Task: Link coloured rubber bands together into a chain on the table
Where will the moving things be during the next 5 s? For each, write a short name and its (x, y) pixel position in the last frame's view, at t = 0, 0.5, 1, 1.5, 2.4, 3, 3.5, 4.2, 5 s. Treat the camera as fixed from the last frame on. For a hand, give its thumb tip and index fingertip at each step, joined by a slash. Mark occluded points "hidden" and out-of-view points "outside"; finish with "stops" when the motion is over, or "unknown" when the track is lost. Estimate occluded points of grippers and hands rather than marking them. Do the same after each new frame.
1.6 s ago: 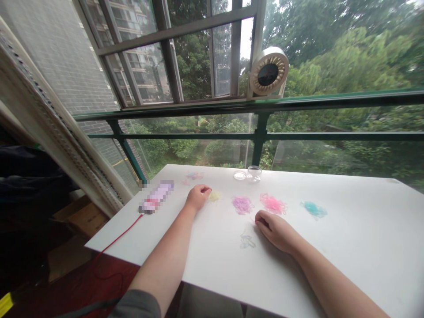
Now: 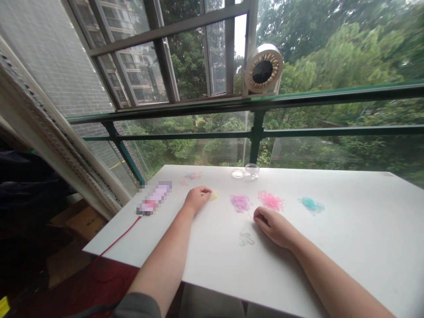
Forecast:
left hand: (210, 195)/(211, 193) (209, 195)/(212, 195) (205, 192)/(208, 187) (220, 195)/(221, 190) (244, 218)/(245, 218) (245, 220)/(245, 222) (243, 220)/(242, 223) stops

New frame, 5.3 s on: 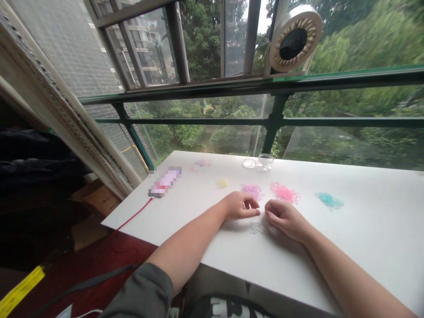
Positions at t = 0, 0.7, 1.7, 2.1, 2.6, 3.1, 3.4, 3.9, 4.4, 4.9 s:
left hand: (258, 214)/(258, 210) (258, 214)/(257, 215) (256, 214)/(255, 216) (253, 213)/(251, 214) (259, 217)/(257, 216) (256, 216)/(253, 216) (252, 213)/(249, 214) (252, 211)/(253, 211) (252, 212)/(256, 215) (251, 213)/(254, 215)
right hand: (267, 214)/(269, 217) (269, 216)/(270, 217) (269, 215)/(269, 216) (269, 216)/(270, 216) (267, 216)/(269, 218) (268, 217)/(270, 218) (272, 214)/(273, 215) (297, 196)/(296, 199) (297, 194)/(295, 197) (298, 192)/(293, 194)

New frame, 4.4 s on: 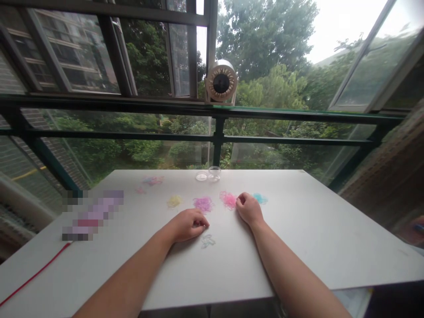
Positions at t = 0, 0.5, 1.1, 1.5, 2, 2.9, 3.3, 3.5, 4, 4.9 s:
rubber band chain: (209, 228) (207, 229) (207, 232) (207, 233) (206, 226) (207, 222) (210, 218) (205, 225) stops
right hand: (240, 201)/(238, 203) (240, 199)/(237, 201) (244, 199)/(240, 197) (230, 207)/(227, 208) (227, 210)/(225, 211) (213, 224)/(211, 228) (219, 216)/(218, 219) (210, 230)/(210, 228) (216, 225)/(215, 231) (214, 226)/(215, 232)

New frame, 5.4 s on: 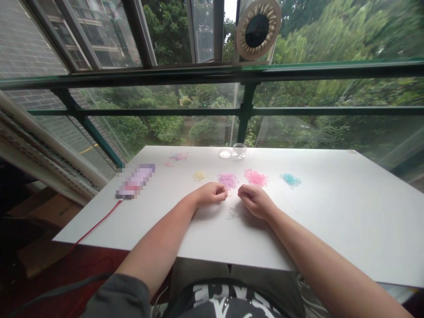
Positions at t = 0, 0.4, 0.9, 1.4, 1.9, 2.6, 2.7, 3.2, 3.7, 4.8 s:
left hand: (228, 197)/(225, 200) (229, 198)/(225, 200) (229, 198)/(225, 200) (230, 198)/(226, 200) (231, 199)/(227, 200) (230, 199)/(226, 200) (230, 199)/(226, 200) (230, 200)/(226, 201) (230, 201)/(228, 201) (197, 177)/(196, 177)
right hand: (242, 195)/(242, 200) (234, 202)/(234, 200) (241, 198)/(239, 200) (238, 200)/(238, 201) (237, 201)/(238, 202) (235, 201)/(237, 201) (236, 200)/(238, 201) (235, 198)/(236, 201) (238, 199)/(239, 201) (238, 200)/(241, 203)

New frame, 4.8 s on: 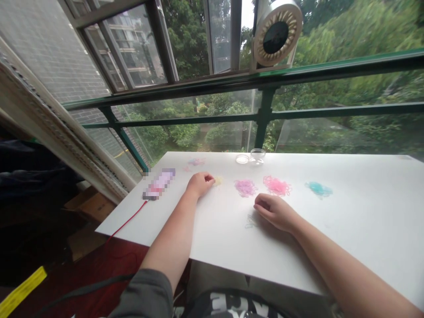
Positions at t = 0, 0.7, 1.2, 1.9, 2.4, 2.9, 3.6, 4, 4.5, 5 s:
rubber band chain: (254, 209) (254, 209) (254, 219) (253, 212) (253, 211) stops
left hand: (214, 181)/(213, 181) (206, 178)/(211, 172) (210, 182)/(214, 175) (249, 215)/(248, 211) (250, 211)/(250, 212) (248, 208)/(249, 209) stops
right hand: (257, 207)/(260, 210) (259, 207)/(260, 210) (261, 223)/(256, 218) (262, 215)/(257, 215) (262, 213)/(259, 213) (268, 210)/(260, 211) (259, 208)/(257, 210) (259, 208)/(258, 210) (259, 210)/(259, 210) (259, 211)/(257, 211)

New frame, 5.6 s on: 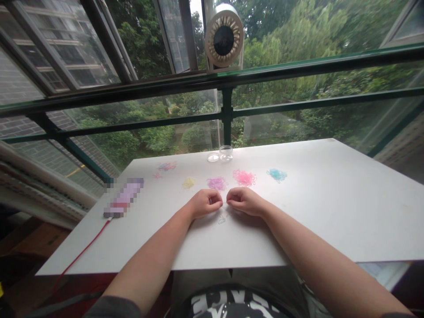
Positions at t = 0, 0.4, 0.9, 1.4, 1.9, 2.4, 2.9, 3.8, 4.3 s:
left hand: (221, 204)/(221, 206) (220, 205)/(220, 205) (221, 204)/(220, 206) (221, 205)/(221, 206) (221, 205)/(221, 206) (221, 205)/(221, 206) (221, 204)/(220, 206) (197, 191)/(198, 191) (186, 185)/(187, 184)

